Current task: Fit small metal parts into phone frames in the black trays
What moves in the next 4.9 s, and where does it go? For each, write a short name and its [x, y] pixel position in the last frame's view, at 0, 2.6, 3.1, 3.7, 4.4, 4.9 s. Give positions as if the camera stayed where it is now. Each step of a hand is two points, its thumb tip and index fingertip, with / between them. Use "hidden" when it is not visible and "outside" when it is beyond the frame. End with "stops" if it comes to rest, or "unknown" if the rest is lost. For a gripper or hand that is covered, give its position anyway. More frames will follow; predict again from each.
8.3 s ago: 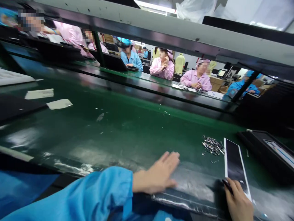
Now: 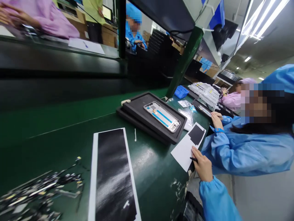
black tweezers: [194, 160] outside outside outside hidden hidden
right hand: [193, 155]/[191, 150] outside outside outside unknown

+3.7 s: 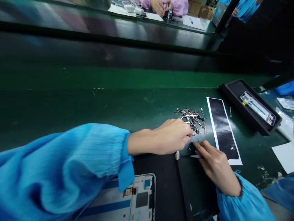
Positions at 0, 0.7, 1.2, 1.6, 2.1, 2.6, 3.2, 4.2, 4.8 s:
black tweezers: [198, 153] [230, 155] [227, 176] [231, 190] outside [269, 185] [262, 175] [263, 177] [257, 174]
small thin metal part: [198, 149] [204, 156] [195, 168] [198, 176] hidden hidden hidden [220, 158] [219, 158]
left hand: [188, 137]/[184, 145] [201, 155]/[200, 159] [198, 165]/[199, 170] [198, 166]/[200, 174] [214, 200]/[219, 204] [218, 180]/[222, 172] [221, 175]/[221, 169] [222, 160]/[227, 168] [219, 161]/[226, 163]
right hand: [203, 153]/[193, 146] [207, 151]/[204, 156] [199, 172]/[194, 176] [206, 188]/[198, 194] [231, 207]/[229, 218] [262, 182]/[257, 179] [245, 164]/[243, 164] [254, 168]/[249, 168] [247, 167]/[242, 167]

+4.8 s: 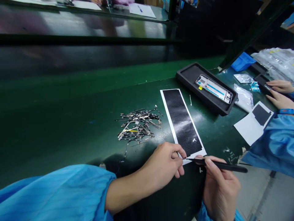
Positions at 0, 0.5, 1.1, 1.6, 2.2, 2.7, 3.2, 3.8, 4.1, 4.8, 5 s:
black tweezers: [218, 165] [217, 165] [218, 165] [218, 166] [220, 166] [218, 178] outside hidden hidden hidden hidden
small thin metal part: [182, 157] [182, 158] [182, 158] [183, 159] [183, 158] [194, 166] [196, 200] hidden hidden hidden hidden
left hand: [179, 163]/[187, 162] [180, 164]/[188, 164] [181, 164]/[188, 164] [184, 162]/[188, 165] [186, 162]/[187, 165] [199, 167]/[192, 171] [204, 201]/[196, 204] unknown
right hand: [207, 159]/[206, 159] [205, 160]/[205, 159] [205, 160]/[204, 159] [204, 161]/[204, 159] [209, 160]/[207, 159] [207, 174]/[198, 173] [198, 212]/[195, 219] unknown

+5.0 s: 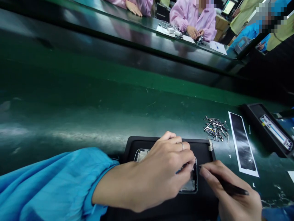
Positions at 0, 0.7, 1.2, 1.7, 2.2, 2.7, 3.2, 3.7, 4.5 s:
black tweezers: [230, 187] [204, 198] [189, 204] hidden hidden hidden hidden hidden [191, 192]
left hand: [192, 161]/[189, 174] [180, 157]/[175, 165] [181, 153]/[177, 163] [181, 155]/[177, 164] [180, 157]/[178, 164] [180, 157]/[178, 164] [179, 158]/[178, 165] [179, 160]/[179, 164] [179, 151]/[178, 159]
right hand: [204, 171]/[201, 174] [194, 192]/[187, 168] [192, 189]/[183, 168] [201, 185]/[186, 176] [196, 188]/[184, 174] [193, 185]/[184, 173] [195, 187]/[184, 172] [195, 183]/[186, 175] [192, 186]/[184, 175]

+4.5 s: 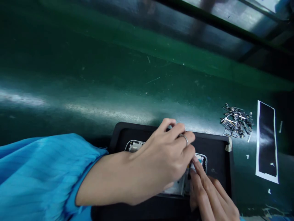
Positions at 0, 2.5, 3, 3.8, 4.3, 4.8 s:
black tweezers: [195, 201] hidden hidden [234, 142] [275, 158] [273, 162]
black tray with taped corner and phone frame: [169, 172] [70, 80] hidden hidden hidden hidden
left hand: [186, 150]/[183, 157] outside unknown

